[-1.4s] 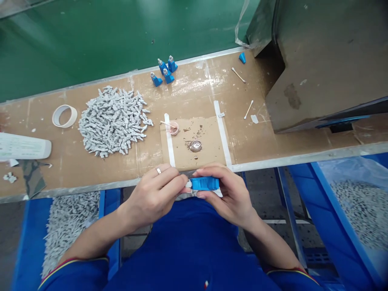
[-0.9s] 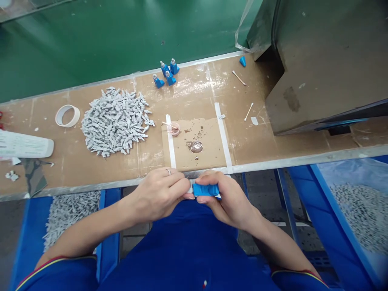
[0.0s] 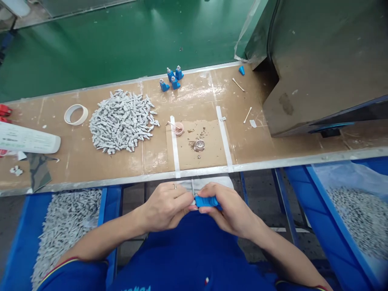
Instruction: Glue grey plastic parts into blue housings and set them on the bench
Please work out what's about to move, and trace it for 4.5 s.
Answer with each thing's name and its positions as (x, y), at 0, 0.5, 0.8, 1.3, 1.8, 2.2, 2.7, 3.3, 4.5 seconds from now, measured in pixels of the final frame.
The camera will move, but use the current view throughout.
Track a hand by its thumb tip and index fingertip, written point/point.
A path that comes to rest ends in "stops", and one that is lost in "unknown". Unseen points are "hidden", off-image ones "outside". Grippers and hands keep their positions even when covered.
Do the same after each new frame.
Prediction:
blue plastic housing: (207, 201) (236, 183) (228, 169) (229, 166) (212, 170) (206, 166) (201, 164) (200, 169) (257, 173)
small grey plastic part: (161, 164) (149, 159) (148, 153) stops
small grey plastic part: hidden hidden hidden (125, 132) (150, 149) (171, 158) (177, 166) (183, 170) (140, 169)
left hand: (197, 204)/(186, 211) (149, 160)/(149, 162) (137, 146)/(139, 144) (132, 127)/(136, 128) (144, 142)/(152, 149) (172, 158)/(175, 156) (178, 168)/(178, 164) (184, 173)/(181, 170) (140, 170)/(144, 177)
right hand: (199, 209)/(197, 199) (223, 185)/(226, 178) (220, 173)/(222, 168) (221, 170)/(223, 165) (204, 173)/(205, 167) (200, 171)/(199, 163) (194, 170)/(194, 159) (192, 175)/(192, 163) (240, 173)/(243, 164)

